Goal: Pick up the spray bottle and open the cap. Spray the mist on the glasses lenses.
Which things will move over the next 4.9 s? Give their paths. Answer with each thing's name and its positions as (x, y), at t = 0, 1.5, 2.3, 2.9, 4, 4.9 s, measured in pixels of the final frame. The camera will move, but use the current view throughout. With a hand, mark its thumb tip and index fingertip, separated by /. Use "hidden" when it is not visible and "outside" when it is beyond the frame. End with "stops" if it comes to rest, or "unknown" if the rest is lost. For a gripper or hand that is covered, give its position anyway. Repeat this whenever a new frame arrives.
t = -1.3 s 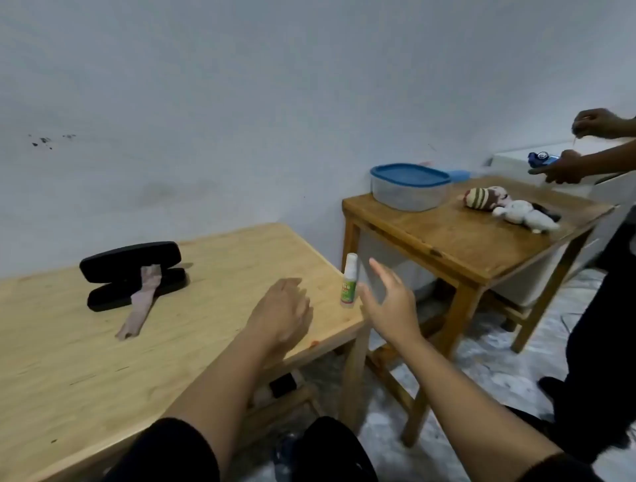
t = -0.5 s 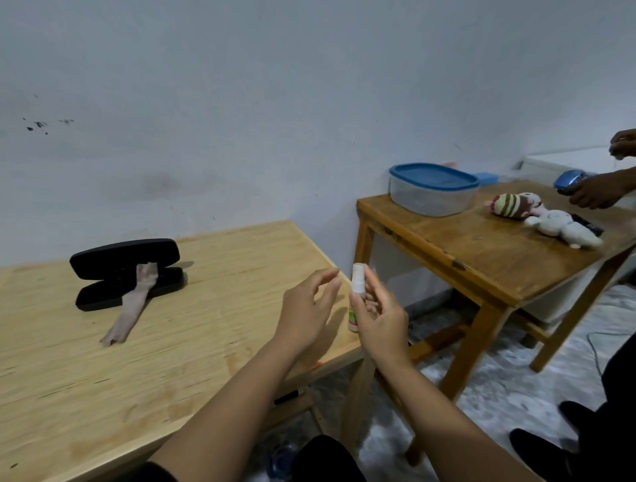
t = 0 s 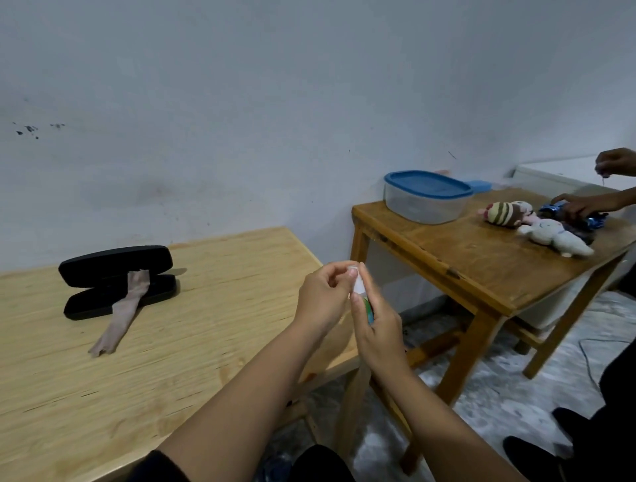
small spray bottle with green label: (364, 300) (373, 308) (320, 284) (97, 306) outside outside
small clear bottle cap: (356, 272) (323, 313) hidden hidden hidden hidden
left hand: (353, 267)/(361, 261) (328, 309)/(318, 292) (222, 267)/(202, 264) outside outside outside
right hand: (351, 293)/(360, 264) (364, 301)/(363, 272) (308, 279)/(307, 247) (78, 308)/(66, 268) outside outside

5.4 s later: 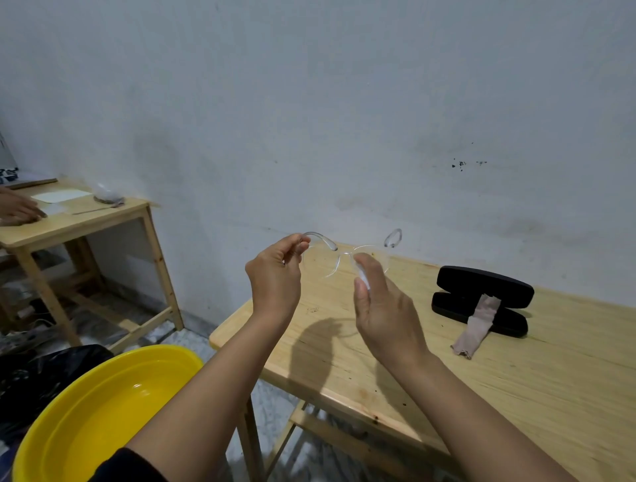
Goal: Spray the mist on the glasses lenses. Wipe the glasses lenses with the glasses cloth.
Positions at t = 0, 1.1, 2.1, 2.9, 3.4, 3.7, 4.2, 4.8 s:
small spray bottle with green label: (365, 281) (364, 304) outside outside outside stops
clear-framed glasses: (346, 255) (358, 246) (500, 277) (618, 325) (607, 303) (515, 278) (372, 272) (374, 279)
left hand: (298, 244)/(305, 236) (310, 231)/(316, 226) (446, 254)/(449, 253) (551, 288)/(551, 285) (536, 267)/(537, 263) (456, 254)/(461, 251) (330, 258)/(334, 256) (339, 266)/(340, 262)
right hand: (356, 284)/(352, 256) (361, 275)/(355, 267) outside outside outside outside (492, 314)/(483, 303) (480, 307)/(470, 303)

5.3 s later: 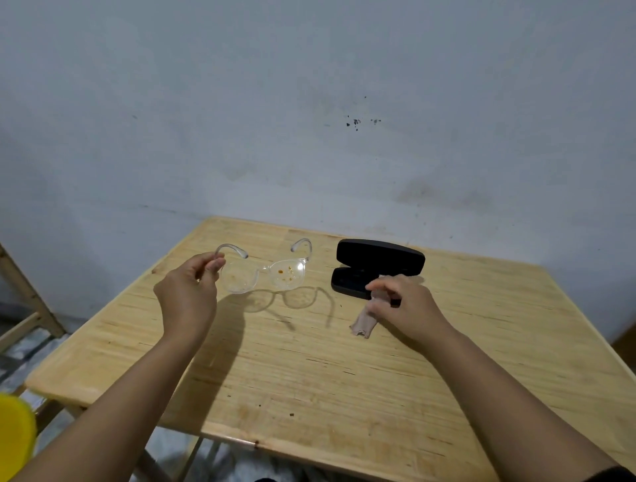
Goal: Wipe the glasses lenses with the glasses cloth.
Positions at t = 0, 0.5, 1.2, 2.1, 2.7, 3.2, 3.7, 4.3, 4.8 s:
clear-framed glasses: (265, 269) (274, 276) (346, 312) (351, 320) (364, 319) (367, 314) (368, 309) (352, 312) (375, 315)
pinkish-beige glasses cloth: (371, 312) (366, 308) (362, 322) (370, 330) (382, 335) (393, 322) (385, 317) (377, 345) (400, 305)
left hand: (216, 260)/(222, 254) (224, 267)/(231, 261) (294, 297)/(301, 291) (304, 299)/(309, 295) (305, 304)/(318, 296) (305, 303)/(319, 297) (308, 301)/(319, 294) (290, 294)/(307, 289) (306, 314)/(326, 309)
right hand: (369, 303)/(364, 287) (369, 298)/(364, 301) (379, 314)/(384, 311) (393, 334)/(374, 332) (400, 340)/(384, 340) (408, 328)/(411, 317) (404, 323)/(396, 296) (389, 337)/(376, 350) (417, 316)/(417, 296)

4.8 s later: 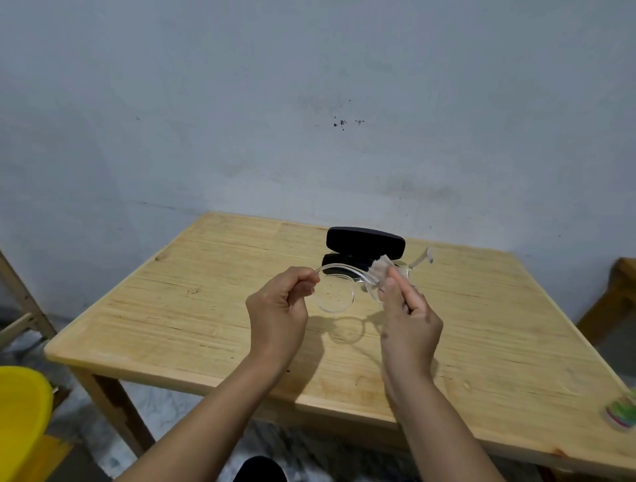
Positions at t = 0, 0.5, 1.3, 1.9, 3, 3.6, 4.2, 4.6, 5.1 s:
clear-framed glasses: (359, 281) (345, 283) (356, 274) (351, 277) (331, 271) (358, 273) (353, 280) (369, 267) (365, 271)
pinkish-beige glasses cloth: (380, 273) (359, 302) (366, 273) (375, 282) (367, 306) (340, 287) (317, 302) (342, 275) (327, 296)
left hand: (300, 283)/(317, 277) (288, 271)/(307, 264) (298, 271)/(316, 264) (292, 273)/(308, 268) (284, 269)/(291, 265) (308, 284)/(322, 276) (296, 280)/(310, 274) (315, 290)/(333, 282) (306, 275)/(321, 268)
right hand: (393, 280)/(394, 263) (365, 296)/(355, 298) (375, 274)/(369, 259) (385, 285)/(377, 274) (374, 304)/(365, 298) (344, 286)/(343, 278) (324, 299)/(315, 290) (349, 277)/(347, 265) (329, 289)/(321, 293)

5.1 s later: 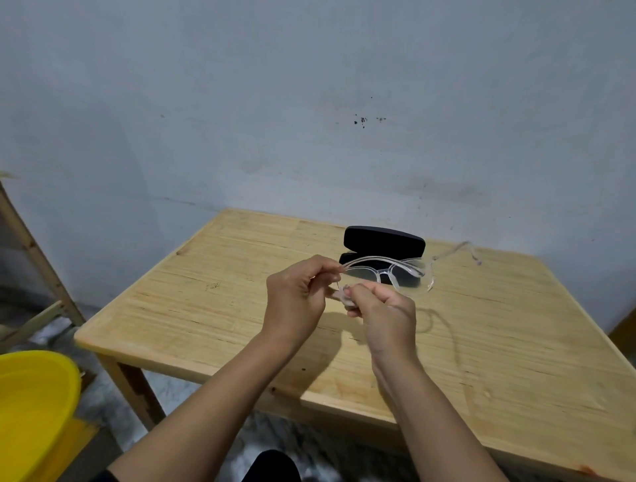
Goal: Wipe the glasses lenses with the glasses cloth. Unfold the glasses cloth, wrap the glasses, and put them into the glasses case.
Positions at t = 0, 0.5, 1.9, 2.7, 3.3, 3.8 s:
clear-framed glasses: (384, 272) (378, 264) (250, 255) (212, 274) stops
pinkish-beige glasses cloth: (345, 296) (364, 281) (334, 309) (328, 310) (374, 303) (365, 302)
left hand: (323, 274)/(339, 268) (325, 280)/(340, 274) (193, 268)/(198, 260) (159, 298)/(172, 276) (348, 298)/(347, 279) (364, 283)/(370, 277)
right hand: (347, 289)/(338, 293) (369, 278)/(366, 266) (349, 309)/(341, 302) (341, 311)/(335, 302) (364, 299)/(371, 279) (387, 288)/(386, 287)

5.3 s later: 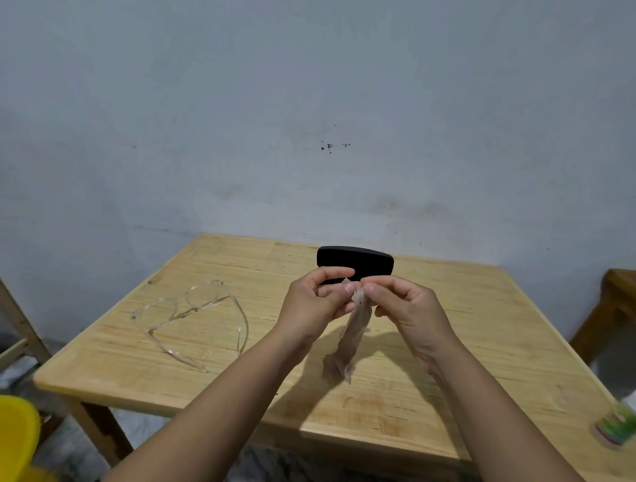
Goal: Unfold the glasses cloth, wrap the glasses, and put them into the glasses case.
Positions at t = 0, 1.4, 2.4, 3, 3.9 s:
pinkish-beige glasses cloth: (353, 328) (342, 329) (372, 294) (361, 353) (362, 360)
left hand: (356, 286)/(355, 270) (331, 282)/(341, 277) (323, 249)/(336, 244) (321, 381)/(332, 380) (338, 337)/(332, 325)
right hand: (364, 287)/(360, 284) (400, 301)/(396, 299) (420, 260)/(410, 254) (411, 389)/(397, 390) (396, 338)/(393, 319)

